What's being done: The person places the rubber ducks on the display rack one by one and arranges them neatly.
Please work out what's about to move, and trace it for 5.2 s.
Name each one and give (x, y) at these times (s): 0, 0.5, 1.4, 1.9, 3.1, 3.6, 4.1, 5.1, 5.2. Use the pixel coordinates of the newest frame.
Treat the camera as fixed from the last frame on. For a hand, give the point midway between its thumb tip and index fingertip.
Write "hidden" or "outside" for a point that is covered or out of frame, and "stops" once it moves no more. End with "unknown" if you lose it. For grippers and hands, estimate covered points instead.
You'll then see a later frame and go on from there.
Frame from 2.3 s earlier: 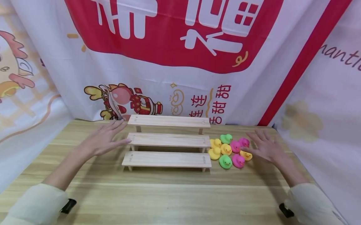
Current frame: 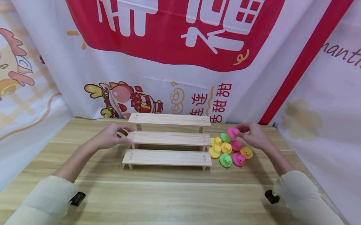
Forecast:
pink rubber duck: (234, 133) (227, 129) (225, 121) (218, 118) (199, 118) (192, 118) (185, 118) (167, 117) (164, 117)
right hand: (231, 131) (226, 127) (224, 120) (218, 117) (197, 115) (190, 114) (183, 115) (165, 115) (162, 114)

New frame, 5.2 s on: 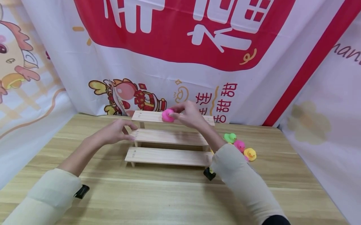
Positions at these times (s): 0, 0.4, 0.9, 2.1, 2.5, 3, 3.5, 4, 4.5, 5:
pink rubber duck: (168, 116) (157, 114) (149, 113) stops
right hand: (166, 113) (155, 112) (147, 110) (147, 108) (162, 110) (188, 119) (211, 122) (224, 126) (231, 131) (232, 135)

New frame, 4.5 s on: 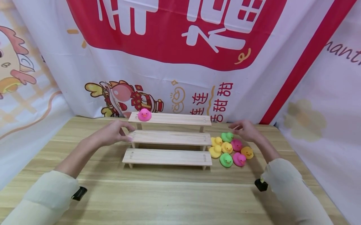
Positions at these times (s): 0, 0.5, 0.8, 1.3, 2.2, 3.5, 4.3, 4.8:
green rubber duck: (227, 137) (227, 137) (226, 137) (226, 136) (226, 126) (208, 110) (185, 113) (174, 114)
right hand: (228, 130) (229, 134) (226, 134) (224, 134) (223, 125) (206, 108) (184, 112) (172, 112)

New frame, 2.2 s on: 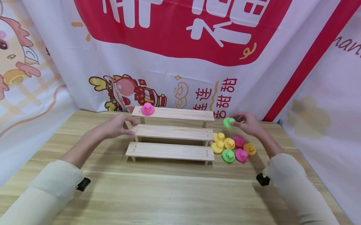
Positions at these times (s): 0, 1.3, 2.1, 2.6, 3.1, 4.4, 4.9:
green rubber duck: (229, 122) (212, 105) (189, 108) (177, 109) (171, 110) (167, 111) (168, 111)
right hand: (227, 121) (210, 104) (187, 107) (175, 107) (169, 108) (164, 108) (172, 106)

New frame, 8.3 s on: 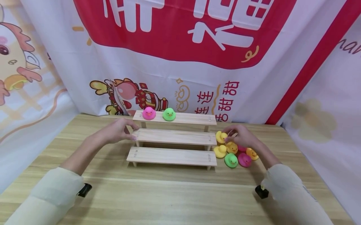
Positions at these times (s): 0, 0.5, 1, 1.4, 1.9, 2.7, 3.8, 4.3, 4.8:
yellow rubber duck: (222, 137) (224, 132) (226, 124) (225, 119) (222, 116) (210, 114) (193, 114) stops
right hand: (220, 137) (223, 132) (225, 124) (224, 119) (222, 116) (209, 113) (192, 112) (188, 112) (189, 112)

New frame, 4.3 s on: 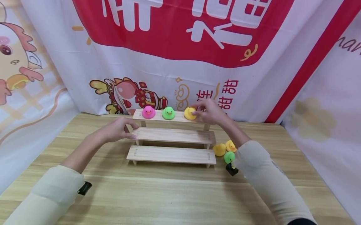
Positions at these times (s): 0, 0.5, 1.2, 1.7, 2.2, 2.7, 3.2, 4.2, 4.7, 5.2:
yellow rubber duck: (231, 146) (231, 146) (231, 146) (231, 146) (231, 146) (231, 146) (233, 137) (218, 134) (207, 135) (194, 136)
right hand: (188, 111) (188, 111) (210, 115) (225, 130) (229, 144) (228, 144) (230, 136) (215, 133) (204, 133) (191, 135)

